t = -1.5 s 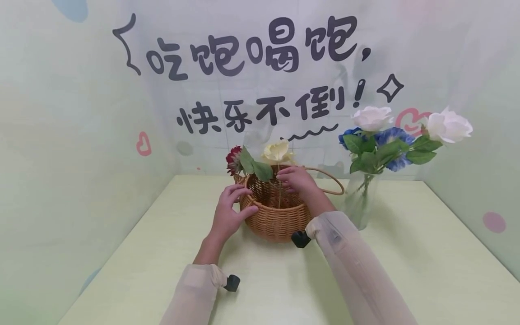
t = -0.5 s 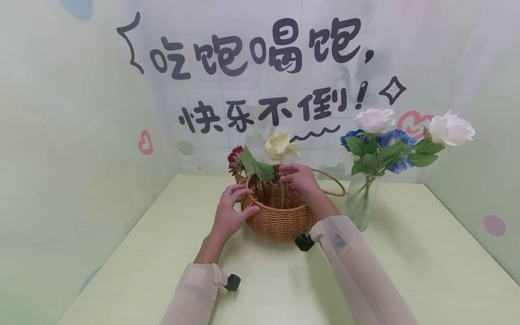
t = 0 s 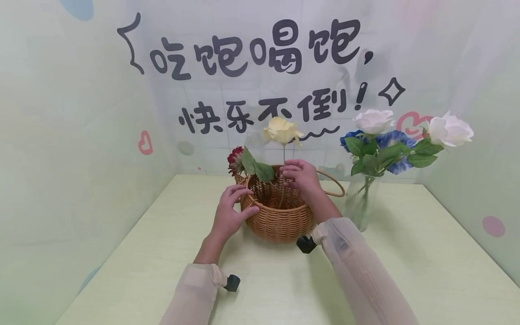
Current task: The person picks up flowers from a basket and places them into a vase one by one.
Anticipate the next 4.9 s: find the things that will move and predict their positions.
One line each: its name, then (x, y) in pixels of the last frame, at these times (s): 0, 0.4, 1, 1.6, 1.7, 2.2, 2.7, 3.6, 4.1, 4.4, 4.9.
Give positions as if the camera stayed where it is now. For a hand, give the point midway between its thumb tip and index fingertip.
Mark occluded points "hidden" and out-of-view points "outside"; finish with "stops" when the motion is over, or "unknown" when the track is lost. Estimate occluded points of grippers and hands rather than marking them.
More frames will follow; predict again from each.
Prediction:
yellow artificial flower: (283, 136) (294, 132) (304, 127) (325, 115) (333, 114) (359, 108) (395, 104) (441, 89) (460, 85) (467, 88) (453, 106)
right hand: (276, 166) (278, 165) (284, 161) (297, 152) (301, 151) (320, 146) (346, 144) (384, 135) (397, 132) (401, 132) (394, 141)

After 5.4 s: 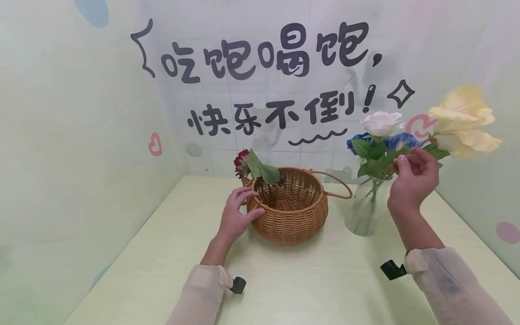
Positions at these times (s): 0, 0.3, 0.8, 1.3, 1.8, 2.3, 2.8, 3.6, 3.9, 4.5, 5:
yellow artificial flower: (459, 125) (450, 127) (450, 126) (440, 132) (433, 137) (430, 144) (428, 145) stops
right hand: (397, 152) (393, 155) (398, 152) (396, 157) (394, 161) (392, 166) (389, 167) (378, 176) (364, 177) (336, 175) (313, 170)

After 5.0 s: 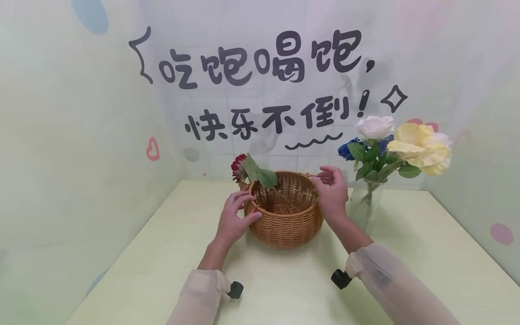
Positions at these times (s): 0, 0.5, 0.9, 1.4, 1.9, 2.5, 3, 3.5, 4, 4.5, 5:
right hand: (309, 173) (294, 169) (282, 165) (272, 171) (271, 178) (270, 185) (269, 190) (271, 189) (270, 193) (268, 200) (270, 199)

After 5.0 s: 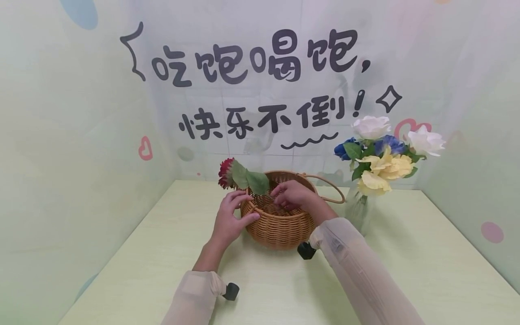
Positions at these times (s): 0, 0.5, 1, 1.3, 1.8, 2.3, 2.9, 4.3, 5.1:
red artificial flower with leaves: (242, 177) (244, 172) (248, 160) (257, 147) (256, 148) (260, 142) (273, 131) (304, 114) (350, 100)
right hand: (266, 199) (267, 196) (269, 186) (272, 179) (274, 177) (276, 174) (277, 169) (285, 157) (317, 149)

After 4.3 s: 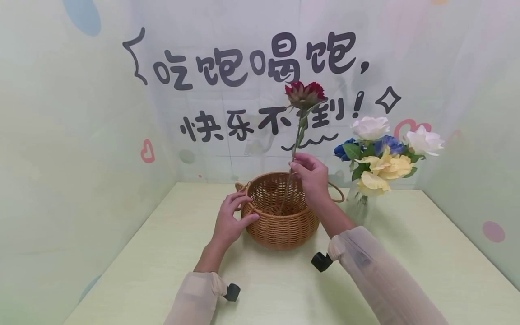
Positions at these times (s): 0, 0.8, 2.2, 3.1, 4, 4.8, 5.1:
red artificial flower with leaves: (303, 116) (348, 101) (432, 112) (467, 112) (487, 137) (478, 141) (480, 147)
right hand: (285, 158) (316, 150) (385, 164) (418, 157) (430, 149) (410, 160) (411, 164)

